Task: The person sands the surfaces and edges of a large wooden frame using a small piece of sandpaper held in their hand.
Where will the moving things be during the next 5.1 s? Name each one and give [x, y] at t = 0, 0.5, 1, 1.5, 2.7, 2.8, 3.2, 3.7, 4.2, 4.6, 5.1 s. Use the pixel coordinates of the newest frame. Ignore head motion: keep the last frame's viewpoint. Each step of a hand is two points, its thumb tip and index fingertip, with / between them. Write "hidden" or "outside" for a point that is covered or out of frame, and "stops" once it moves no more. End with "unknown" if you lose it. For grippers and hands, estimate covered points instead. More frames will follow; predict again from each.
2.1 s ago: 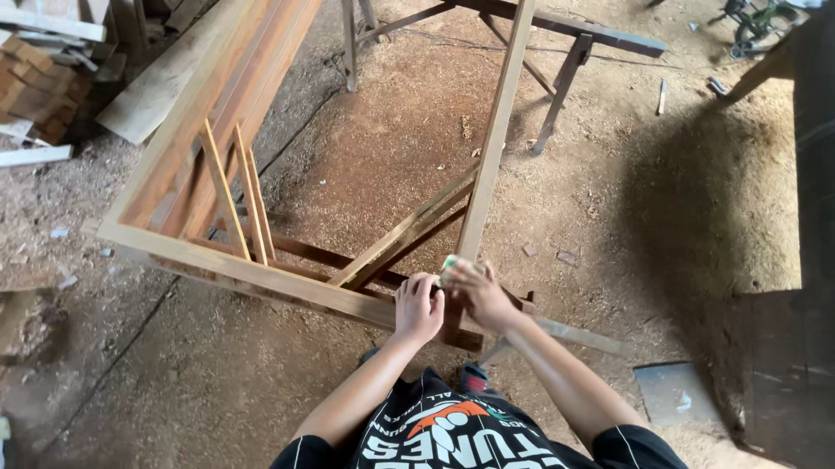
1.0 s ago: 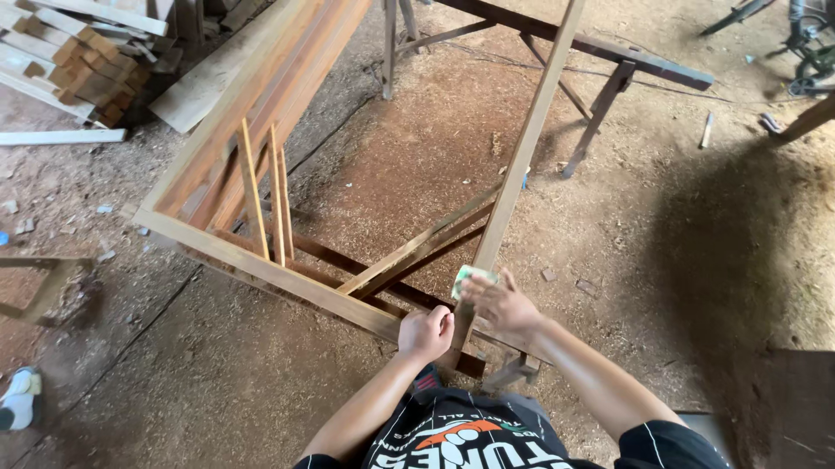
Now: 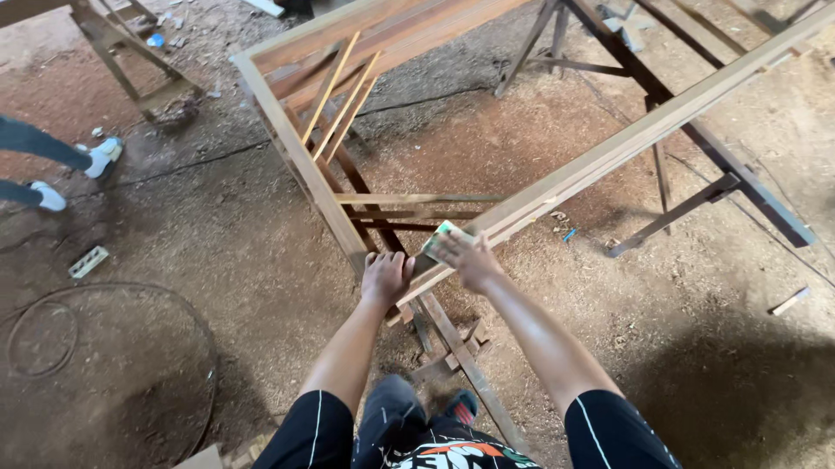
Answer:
small green and white sandpaper piece: [445, 240] [440, 256] [448, 248] [443, 256] [450, 236] [433, 232] [433, 215] [433, 231] [413, 208] [415, 193] [370, 197]
left hand: [411, 258]/[401, 265] [414, 270]/[402, 279] [416, 276]/[403, 286] [414, 286]/[400, 294] [400, 268]/[394, 278] [400, 258]/[395, 272] [376, 262]/[368, 270] [379, 265]/[371, 266] [363, 245]/[324, 256] [337, 240]/[295, 254] [316, 241]/[270, 264]
right hand: [458, 263]/[427, 244] [459, 268]/[431, 259] [447, 271]/[433, 251] [443, 276]/[431, 261] [445, 263]/[429, 250] [427, 259]/[407, 248] [446, 236]/[423, 232] [447, 243]/[424, 242] [427, 223]/[406, 232] [430, 210]/[407, 216] [374, 221]/[357, 216]

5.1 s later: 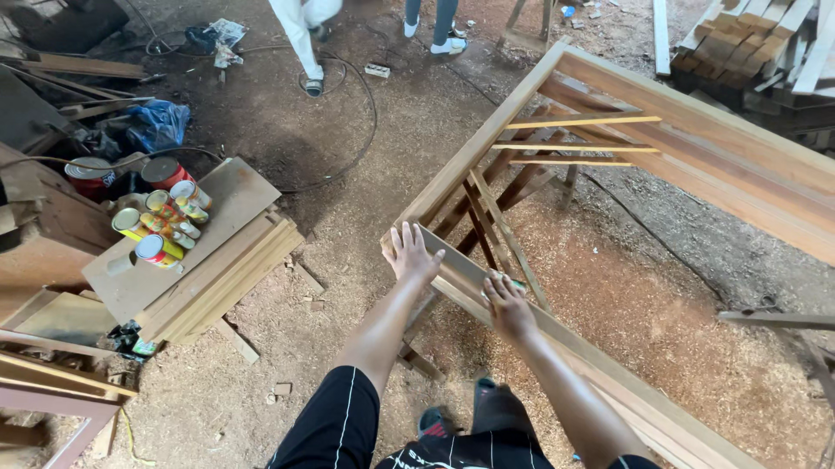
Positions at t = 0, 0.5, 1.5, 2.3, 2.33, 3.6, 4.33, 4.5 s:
small green and white sandpaper piece: [510, 285] [514, 298] [462, 259] hidden hidden hidden [499, 307] [484, 311]
left hand: [444, 253]/[413, 223] [459, 267]/[419, 231] [430, 258]/[414, 226] [433, 263]/[423, 251] [433, 264]/[423, 251] [443, 274]/[430, 260] [460, 272]/[443, 244] [447, 275]/[424, 248]
right hand: [487, 298]/[486, 279] [500, 326]/[490, 309] [465, 278]/[454, 259] [520, 279]/[517, 285] [521, 279]/[519, 286] [484, 250]/[490, 264] [479, 324]/[473, 305] [468, 329]/[461, 309]

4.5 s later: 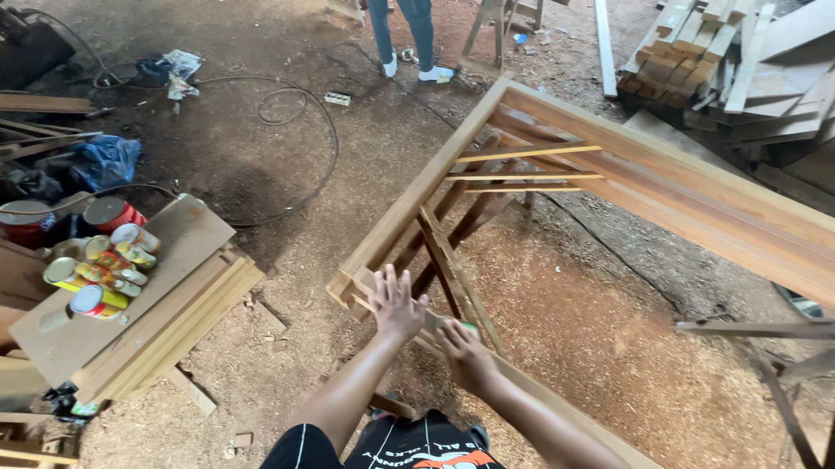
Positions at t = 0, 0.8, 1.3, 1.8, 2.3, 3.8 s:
small green and white sandpaper piece: [463, 331] hidden hidden [444, 356] [418, 373] [488, 385]
left hand: [426, 296]/[403, 270] [414, 318]/[374, 282] [407, 326]/[363, 286] [393, 315]/[355, 279] [388, 323]/[379, 322] [352, 296]/[346, 300]
right hand: [448, 350]/[441, 330] [441, 333]/[438, 344] [430, 343]/[427, 360] [425, 374]/[419, 355] [395, 389]/[394, 366] [467, 380]/[489, 368]

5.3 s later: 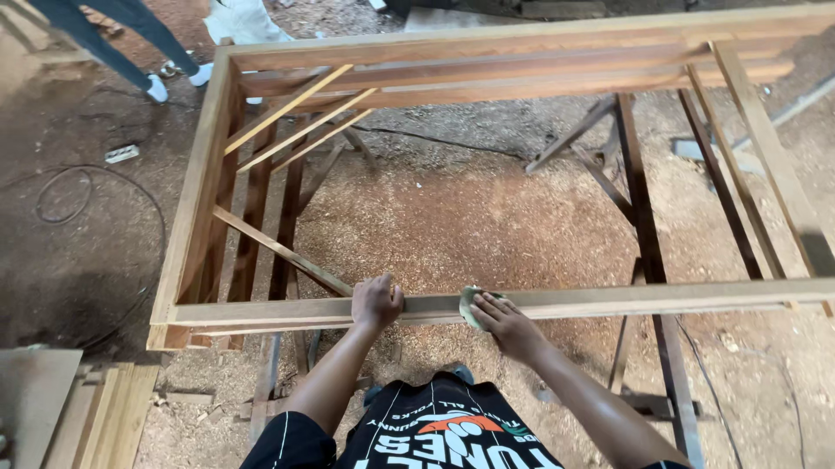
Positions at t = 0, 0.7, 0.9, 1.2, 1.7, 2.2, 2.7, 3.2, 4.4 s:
small green and white sandpaper piece: [476, 306] [436, 308] [466, 302] [427, 295] [460, 303] [470, 287] [520, 298] [523, 277] [532, 287]
left hand: [400, 287]/[392, 291] [404, 292]/[395, 295] [398, 293]/[391, 296] [391, 292]/[385, 298] [390, 300]/[383, 309] [369, 295]/[361, 306] [392, 310]/[383, 316] [379, 291]/[368, 299] [390, 268]/[381, 269]
right hand: [485, 321]/[471, 304] [440, 325]/[425, 312] [464, 320]/[453, 306] [423, 317]/[423, 298] [452, 319]/[458, 301] [459, 295]/[464, 280] [509, 309]/[512, 302] [506, 285]/[515, 274] [520, 293]/[525, 281]

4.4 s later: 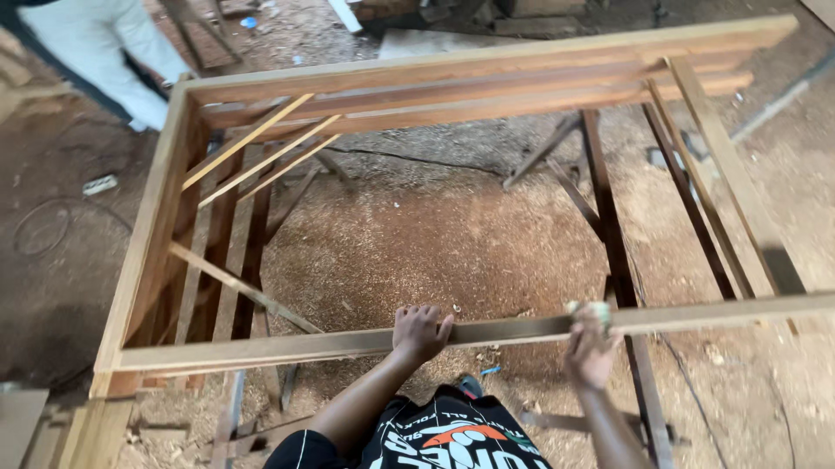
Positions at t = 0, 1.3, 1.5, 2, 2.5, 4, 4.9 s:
small green and white sandpaper piece: [590, 314] [622, 283] [653, 270] [635, 269] [567, 257] [574, 234] [592, 208]
left hand: [450, 318]/[439, 320] [452, 303]/[441, 312] [454, 301]/[443, 310] [447, 307]/[437, 310] [438, 306]/[428, 312] [460, 234]/[448, 233] [444, 241]/[433, 246]
right hand: [581, 322]/[580, 309] [616, 292]/[610, 280] [641, 276]/[639, 271] [621, 274]/[617, 266] [559, 265]/[556, 264] [571, 249]/[565, 232] [585, 215]/[581, 206]

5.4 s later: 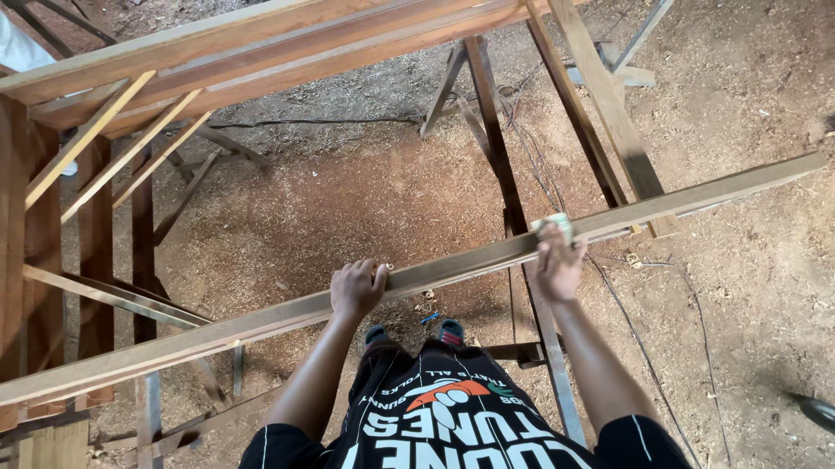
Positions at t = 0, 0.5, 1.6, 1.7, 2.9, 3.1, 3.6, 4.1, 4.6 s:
small green and white sandpaper piece: [553, 229] [544, 227] [568, 228] [517, 238] [554, 259] [621, 218] [620, 210] hidden hidden
left hand: [383, 267]/[373, 272] [378, 277]/[368, 287] [381, 272]/[372, 275] [389, 272]/[379, 270] [410, 264]/[403, 269] [410, 240]/[402, 248] [422, 233]/[414, 239] [435, 237]/[425, 241] [418, 250]/[409, 254]
right hand: [546, 239]/[542, 226] [535, 236]/[533, 227] [557, 235]/[553, 226] [513, 244]/[503, 241] [559, 269]/[545, 260] [612, 228]/[611, 214] [613, 222]/[607, 209] [604, 227]/[577, 224] [578, 228]/[556, 221]

